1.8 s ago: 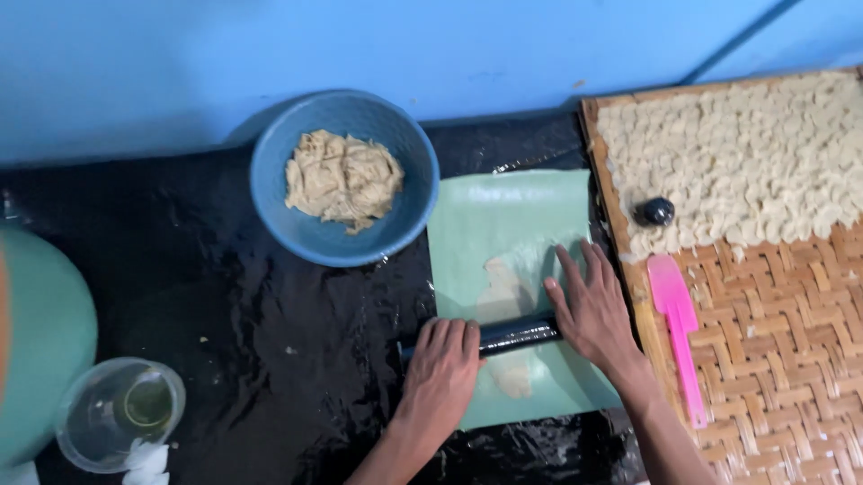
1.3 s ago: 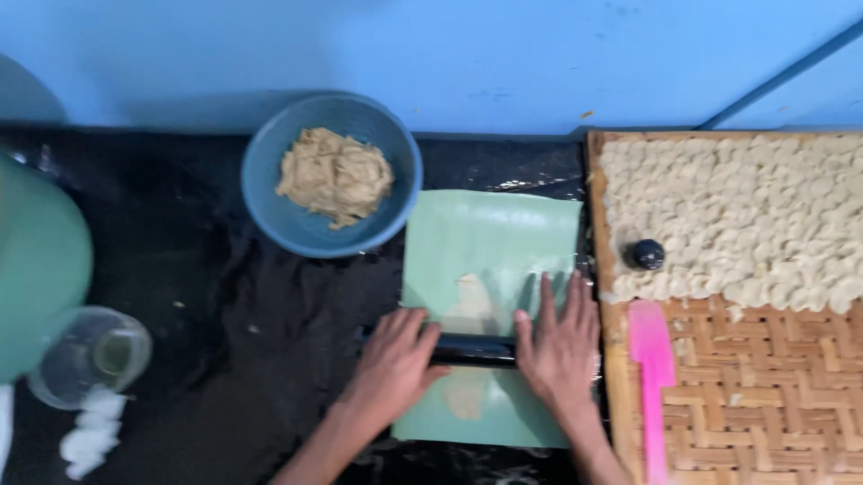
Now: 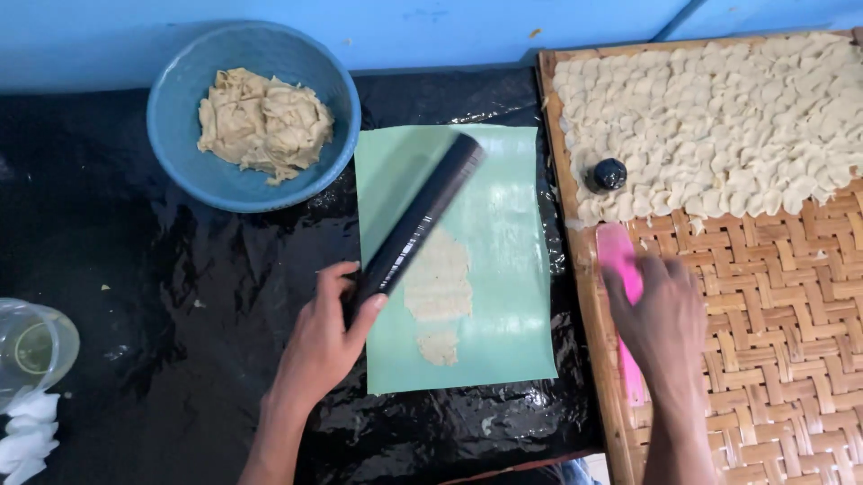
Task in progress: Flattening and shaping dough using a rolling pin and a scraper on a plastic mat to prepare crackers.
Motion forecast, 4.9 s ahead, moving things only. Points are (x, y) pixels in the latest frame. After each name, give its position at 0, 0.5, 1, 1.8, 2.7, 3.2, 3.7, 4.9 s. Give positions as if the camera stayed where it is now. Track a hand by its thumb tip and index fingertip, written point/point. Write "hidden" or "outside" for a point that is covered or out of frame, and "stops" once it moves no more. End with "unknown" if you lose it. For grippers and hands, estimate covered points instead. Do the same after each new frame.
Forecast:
black rolling pin: (409, 232) (362, 246) (365, 251) (370, 239) (447, 242) (448, 278) (435, 251) (359, 250)
pink spatula: (624, 307) (635, 290) (604, 288) (510, 268) (607, 223) (607, 223) (607, 223) (605, 231)
left hand: (384, 304)/(355, 269) (369, 304)/(347, 283) (372, 305)/(352, 284) (386, 296)/(342, 273) (423, 265)/(424, 222) (430, 319)/(414, 267) (430, 244)/(396, 193) (375, 274)/(339, 237)
right hand: (605, 270)/(632, 262) (638, 330)/(655, 316) (614, 307)/(616, 297) (544, 286)/(527, 262) (505, 216)/(512, 184) (503, 296)/(517, 244) (483, 232)/(497, 185) (602, 253)/(620, 237)

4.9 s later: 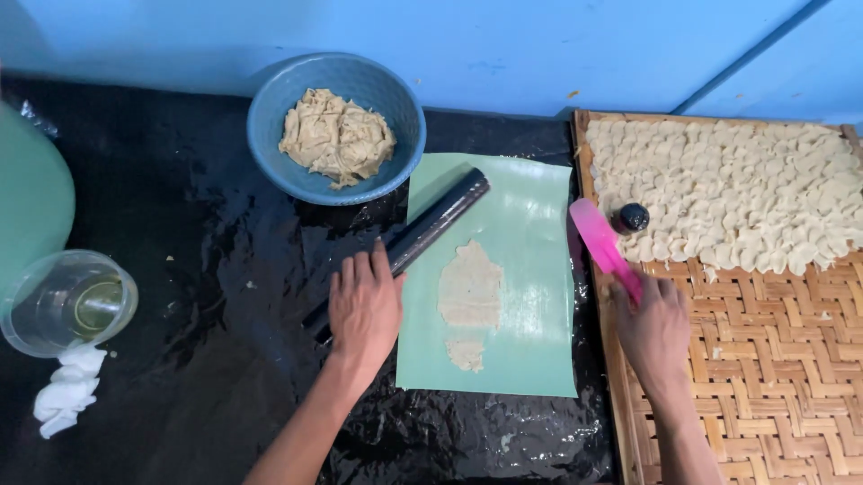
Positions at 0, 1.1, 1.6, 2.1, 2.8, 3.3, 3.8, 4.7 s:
black rolling pin: (396, 256) (418, 295) (384, 322) stops
pink spatula: (619, 267) (294, 259) (278, 216) (293, 174) (312, 183) (291, 188) (359, 356) (347, 371)
small lump of dough: hidden hidden hidden hidden hidden (373, 153) (428, 296) (407, 313)
left hand: (409, 279)/(382, 241) (309, 278)/(301, 268) (296, 210)/(278, 209) (330, 168)/(303, 183) (351, 169)/(325, 179) (317, 161)/(280, 204) (364, 331)/(353, 369) (358, 369)/(348, 361)
right hand: (617, 284)/(634, 272) (423, 252)/(479, 205) (404, 193)/(450, 160) (405, 167)/(444, 143) (407, 169)/(442, 146) (414, 164)/(435, 141) (462, 372)/(465, 337) (485, 389)/(486, 379)

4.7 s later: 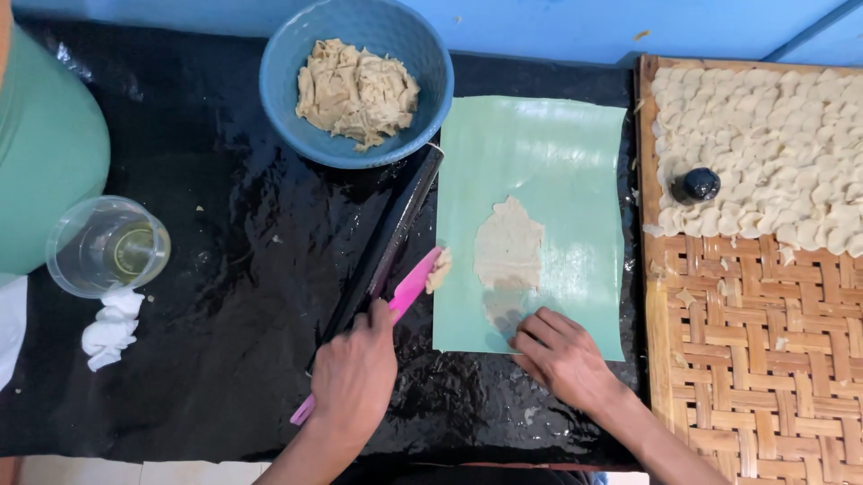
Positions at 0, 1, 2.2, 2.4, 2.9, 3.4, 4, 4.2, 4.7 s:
black rolling pin: (379, 260) (379, 260) (379, 260) (386, 257) (410, 267) (409, 269) (422, 267) (438, 278) (448, 285)
pink spatula: (375, 325) (407, 346) (290, 268) (286, 262) stops
small lump of dough: (440, 271) hidden (464, 291) stops
left hand: (386, 324)/(376, 315) (403, 380)/(422, 314) (318, 298)/(296, 267) (388, 308)/(356, 266) (390, 318)/(372, 270) (383, 307)/(381, 259) (394, 300)/(394, 256) (403, 300)/(411, 260) (415, 313)/(432, 267)
right hand: (517, 356)/(520, 346) (514, 349)/(517, 337) (518, 347)/(528, 335) (521, 342)/(529, 329) (471, 309)/(471, 274) (481, 298)/(487, 270) (485, 307)/(487, 277) (513, 296)/(517, 275) (498, 294)/(517, 240)

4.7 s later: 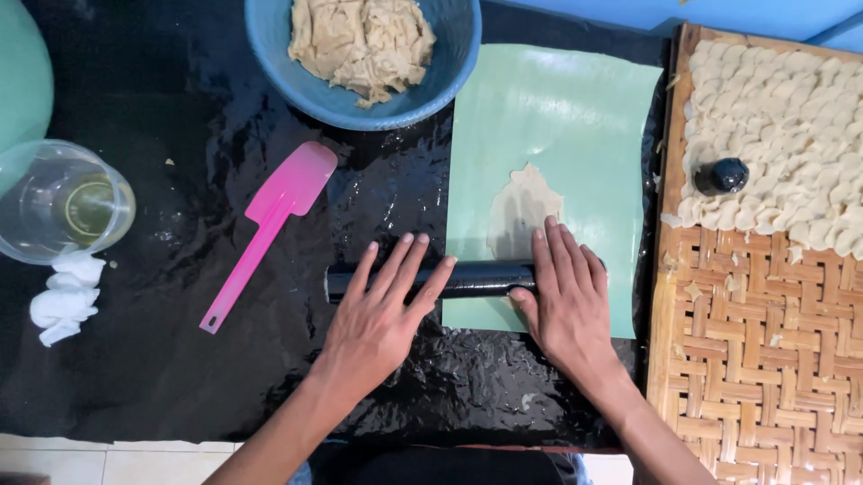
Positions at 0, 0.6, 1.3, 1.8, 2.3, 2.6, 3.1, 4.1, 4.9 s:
black rolling pin: (465, 280) (475, 333) (476, 268) (472, 286) (482, 285) (475, 267) (481, 264) (477, 244) (490, 262)
left hand: (423, 306)/(448, 257) (430, 357)/(438, 310) (454, 280)/(432, 221) (455, 293)/(426, 225) (430, 307)/(445, 261) (433, 286)/(441, 235) (463, 229)/(427, 168) (457, 257)/(439, 198) (452, 291)/(447, 243)
right hand: (514, 288)/(543, 232) (534, 356)/(549, 320) (523, 260)/(527, 214) (521, 275)/(547, 221) (534, 295)/(548, 248) (524, 271)/(532, 222) (534, 195)/(562, 150) (525, 223)/(539, 176) (541, 248)/(559, 198)

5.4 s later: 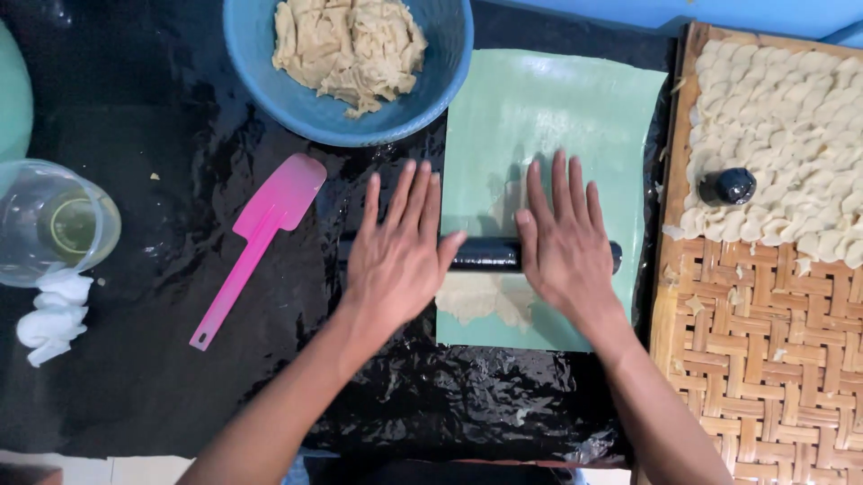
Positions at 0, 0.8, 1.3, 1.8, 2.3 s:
black rolling pin: (480, 255) (481, 241) (498, 264) (499, 267) (499, 329)
left hand: (461, 237)/(430, 178) (474, 218)/(434, 172) (457, 291)/(455, 242) (466, 286)/(441, 218) (429, 367)/(441, 312)
right hand: (523, 217)/(539, 165) (533, 177)/(558, 132) (560, 214)/(567, 173) (544, 248)/(569, 198) (515, 374)/(558, 301)

